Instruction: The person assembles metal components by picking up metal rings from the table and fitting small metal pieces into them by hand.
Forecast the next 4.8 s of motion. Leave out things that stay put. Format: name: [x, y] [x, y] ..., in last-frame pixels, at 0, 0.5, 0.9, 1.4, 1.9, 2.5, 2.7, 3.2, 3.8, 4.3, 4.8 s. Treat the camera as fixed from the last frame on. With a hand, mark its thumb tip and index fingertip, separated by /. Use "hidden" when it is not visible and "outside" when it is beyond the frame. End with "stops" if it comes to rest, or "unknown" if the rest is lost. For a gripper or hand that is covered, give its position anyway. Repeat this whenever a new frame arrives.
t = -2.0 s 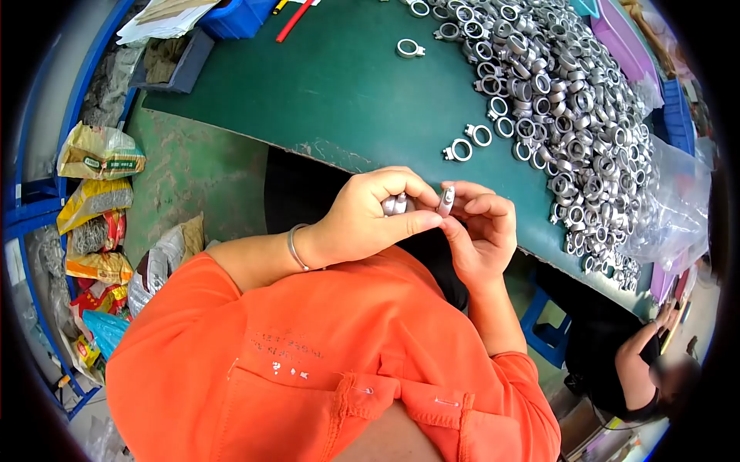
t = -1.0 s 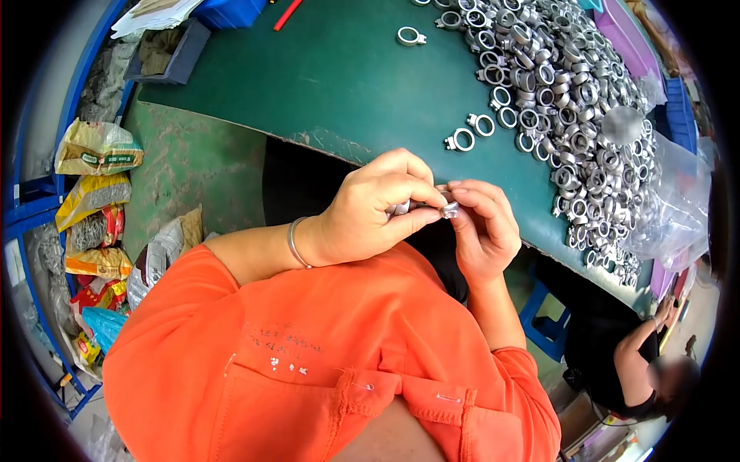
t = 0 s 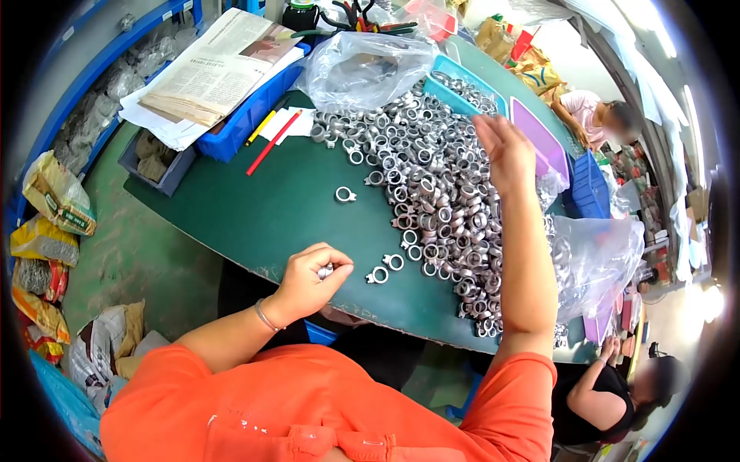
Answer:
handful of metal rings: [325, 271] [329, 271] [337, 300] [340, 314] [338, 306] [335, 298] [336, 298] [337, 310] [331, 344] hidden hidden
silver metal ring: [378, 275] [377, 274] [375, 303] [376, 311] [384, 309] hidden hidden hidden hidden hidden hidden
silver metal ring: [394, 262] [394, 262] [394, 262] [394, 262] [394, 262] [390, 268] [373, 300] [370, 307] [344, 344] hidden hidden
silver metal ring: [415, 253] [415, 253] [415, 253] [415, 253] [415, 253] [415, 253] [415, 253] [415, 253] [415, 253] [401, 282] [386, 305]
left hand: [348, 268]/[347, 266] [349, 269]/[350, 266] [363, 306]/[364, 308] [364, 323]/[366, 317] [363, 314]/[362, 316] [355, 300]/[360, 301] [358, 299]/[364, 302] [361, 318]/[360, 313] [343, 326]/[354, 338] [345, 309]/[350, 312] [379, 309]/[381, 311]
right hand: [501, 118]/[492, 115] [392, 286]/[386, 277] [372, 310]/[377, 307] [400, 300]/[388, 293] [388, 319]/[395, 300] [393, 279]/[395, 275] [374, 308]/[373, 304] [387, 299]/[382, 293] [396, 291]/[397, 281] [397, 293]/[401, 290] [382, 316]/[401, 313]

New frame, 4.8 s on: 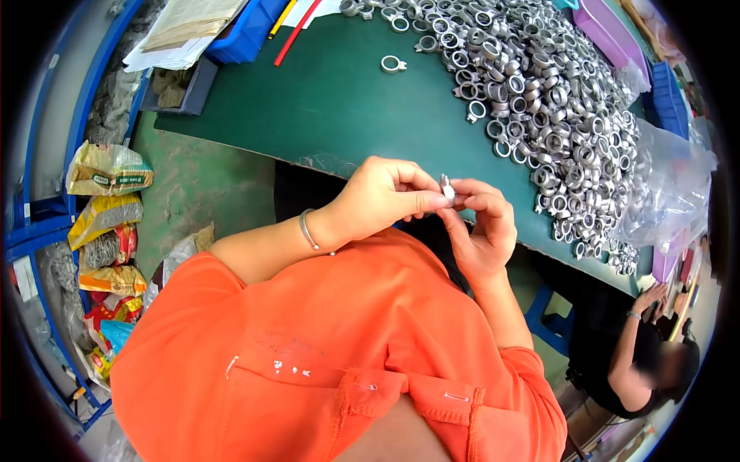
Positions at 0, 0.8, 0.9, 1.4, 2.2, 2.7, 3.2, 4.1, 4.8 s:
silver metal ring: [446, 191] [406, 167] [403, 170] [400, 139] [388, 131] hidden hidden hidden hidden
silver metal ring: [476, 110] [476, 110] [476, 108] [435, 144] [433, 142] [370, 162] hidden hidden hidden
silver metal ring: [392, 64] [392, 64] [392, 64] [392, 64] [392, 64] [395, 78] [428, 139] [388, 183] hidden
silver metal ring: hidden hidden hidden hidden hidden hidden [490, 115] [495, 122] [439, 143]
left hand: [438, 196]/[440, 198] [407, 133]/[428, 150] [423, 146]/[426, 163] [430, 139]/[432, 150] [424, 143]/[428, 137] [384, 126]/[385, 133] [422, 147]/[420, 150] [423, 156]/[419, 163] [429, 160]/[429, 155]
right hand: [442, 206]/[465, 202] [444, 170]/[443, 159] [471, 131]/[471, 123] [440, 159]/[433, 148] [435, 150]/[442, 130] [394, 88]/[405, 83] [430, 153]/[432, 147] [495, 95]/[505, 90] [443, 161]/[443, 152]

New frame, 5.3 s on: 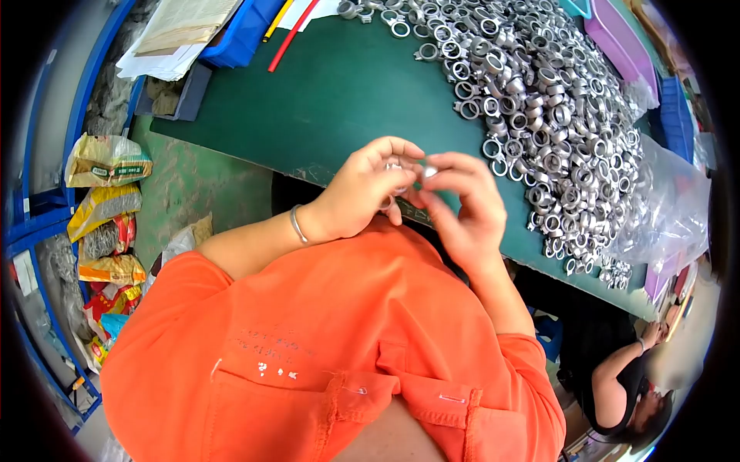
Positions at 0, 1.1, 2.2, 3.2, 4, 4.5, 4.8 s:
silver metal ring: [491, 148] [450, 197] [441, 203] hidden hidden hidden hidden
silver metal ring: [499, 166] [499, 166] [499, 166] [498, 163] [444, 188] [446, 201] [444, 201]
left hand: [413, 167]/[424, 165] [364, 224]/[370, 216] [433, 213]/[427, 203] [414, 170]/[412, 165] [430, 199]/[434, 192] [432, 210]/[434, 202] [430, 212]/[431, 204]
right hand: [427, 192]/[430, 177] [451, 213]/[466, 197] [447, 194]/[430, 185] [500, 177]/[509, 174] [461, 187]/[459, 177] [462, 183]/[439, 180] [458, 182]/[433, 188]

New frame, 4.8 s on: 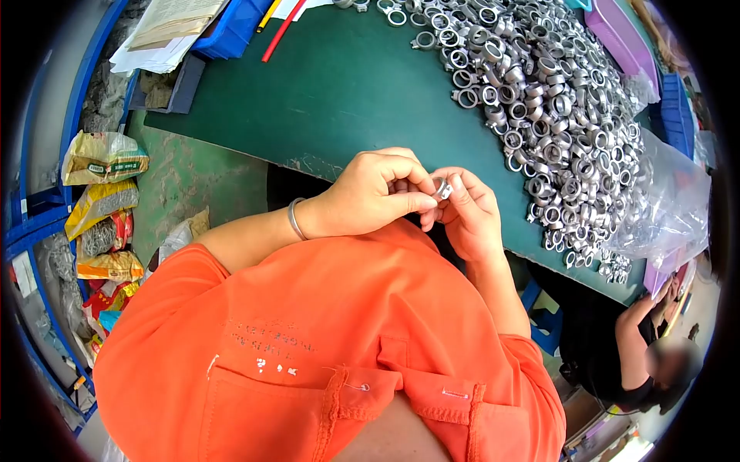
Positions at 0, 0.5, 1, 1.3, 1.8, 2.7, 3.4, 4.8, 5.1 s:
silver metal ring: [443, 191] [441, 191] [392, 185] hidden hidden hidden hidden hidden hidden
silver metal ring: hidden hidden hidden hidden [436, 160] [431, 168] [406, 141] hidden hidden
silver metal ring: hidden hidden hidden hidden [396, 113] [396, 113] [438, 153] [433, 177] [422, 180]
left hand: [428, 202]/[429, 194] [427, 201]/[432, 192] [415, 160]/[423, 179] [421, 168]/[421, 180] [423, 156]/[424, 163] [429, 173]/[425, 173] [389, 148]/[398, 137] [417, 189]/[422, 182] [406, 144]/[427, 166]
right hand: [457, 171]/[431, 178] [460, 178]/[431, 176] [483, 135]/[497, 121] [489, 124]/[501, 112] [437, 173]/[441, 170] [435, 182]/[446, 164] [454, 165]/[451, 151] [425, 191]/[429, 159] [423, 189]/[441, 179]

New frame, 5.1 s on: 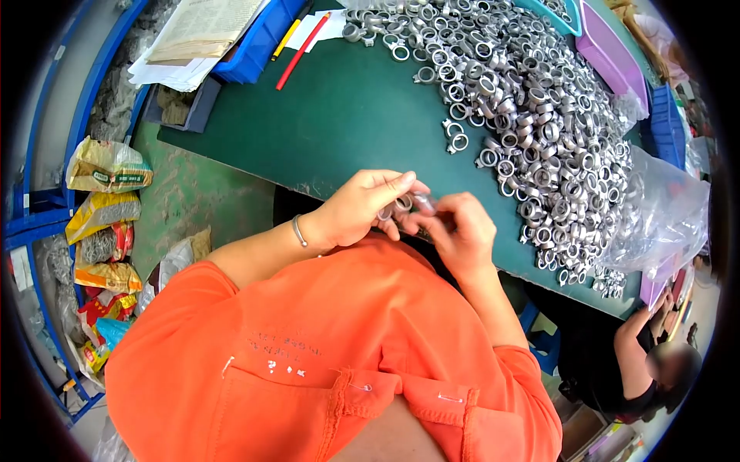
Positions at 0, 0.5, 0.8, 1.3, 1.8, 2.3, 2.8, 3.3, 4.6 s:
silver metal ring: [459, 143] [447, 164] [430, 191] [434, 205] [396, 219] hidden hidden hidden hidden
silver metal ring: [453, 129] [453, 129] [453, 129] [453, 129] [453, 131] [423, 181] [426, 195] [369, 231] hidden
left hand: [407, 172]/[426, 192] [408, 189]/[411, 201] [420, 194]/[424, 199] [420, 219]/[419, 213] [409, 190]/[412, 197] [415, 192]/[414, 192] [413, 202]/[413, 197] [375, 207]/[380, 219] [342, 237]/[349, 221]
right hand: [422, 213]/[438, 204] [446, 168]/[456, 162] [430, 205]/[442, 193] [451, 192]/[439, 183] [459, 145]/[459, 135] [425, 198]/[426, 194] [431, 194]/[423, 180] [454, 152]/[451, 126] [467, 208]/[504, 199]

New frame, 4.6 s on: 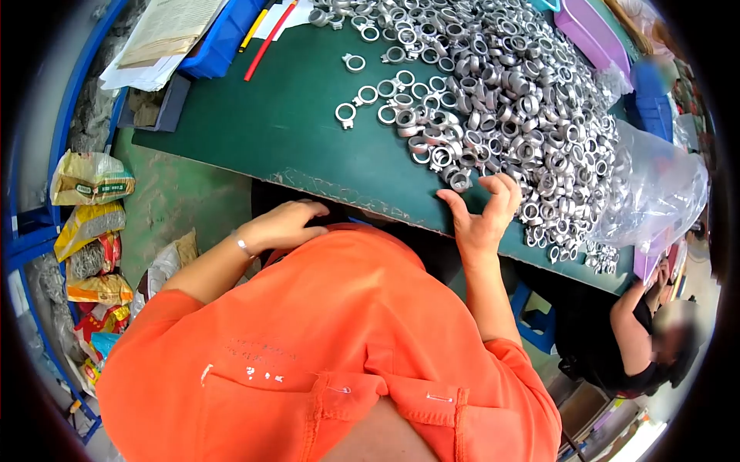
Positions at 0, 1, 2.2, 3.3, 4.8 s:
silver metal ring: [460, 181] [430, 188] [393, 194] [383, 184] hidden
silver metal ring: hidden hidden [433, 200] [381, 208] [378, 184]
silver metal ring: hidden hidden [452, 175] [452, 175] [406, 193]
left hand: [321, 226]/[327, 210] [420, 201]/[422, 195] [423, 207]/[420, 205] [402, 178]/[406, 188] [401, 198]/[413, 187]
right hand: [448, 187]/[486, 175] [441, 193]/[447, 178] [429, 198]/[443, 193] [423, 209]/[429, 201] [431, 210]/[423, 201]

